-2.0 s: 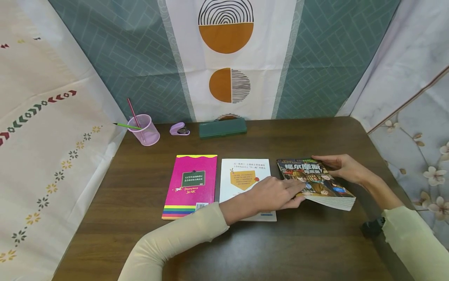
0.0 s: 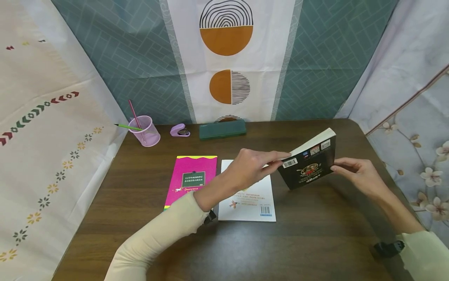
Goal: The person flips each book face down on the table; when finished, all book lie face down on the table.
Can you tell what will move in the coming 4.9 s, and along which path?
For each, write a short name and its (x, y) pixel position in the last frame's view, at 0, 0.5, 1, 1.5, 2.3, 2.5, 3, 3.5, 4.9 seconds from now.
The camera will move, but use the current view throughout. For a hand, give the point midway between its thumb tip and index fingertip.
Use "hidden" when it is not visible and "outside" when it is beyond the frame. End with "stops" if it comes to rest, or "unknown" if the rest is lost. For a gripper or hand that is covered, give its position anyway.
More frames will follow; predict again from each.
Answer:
black paperback book: (309, 163) (300, 157) (293, 162) (292, 168) (291, 175) (291, 176) (291, 180) (292, 183) (296, 182)
left hand: (283, 161) (266, 155) (256, 169) (258, 184) (267, 200) (268, 201) (272, 206) (279, 208) (274, 200)
right hand: (331, 166) (333, 159) (330, 151) (323, 145) (311, 143) (308, 144) (300, 146) (295, 147) (300, 149)

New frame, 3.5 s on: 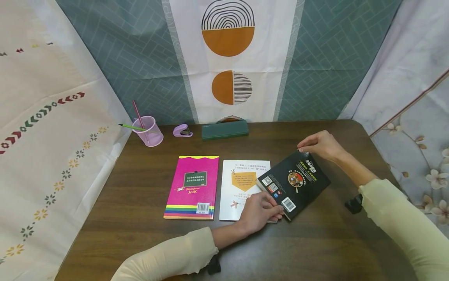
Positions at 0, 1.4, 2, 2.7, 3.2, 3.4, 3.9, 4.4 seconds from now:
left hand: (280, 209) (275, 200) (265, 180) (271, 183) (272, 183) (273, 186) (274, 195) (279, 205)
right hand: (297, 148) (302, 150) (315, 169) (318, 176) (319, 177) (320, 177) (320, 174) (317, 170)

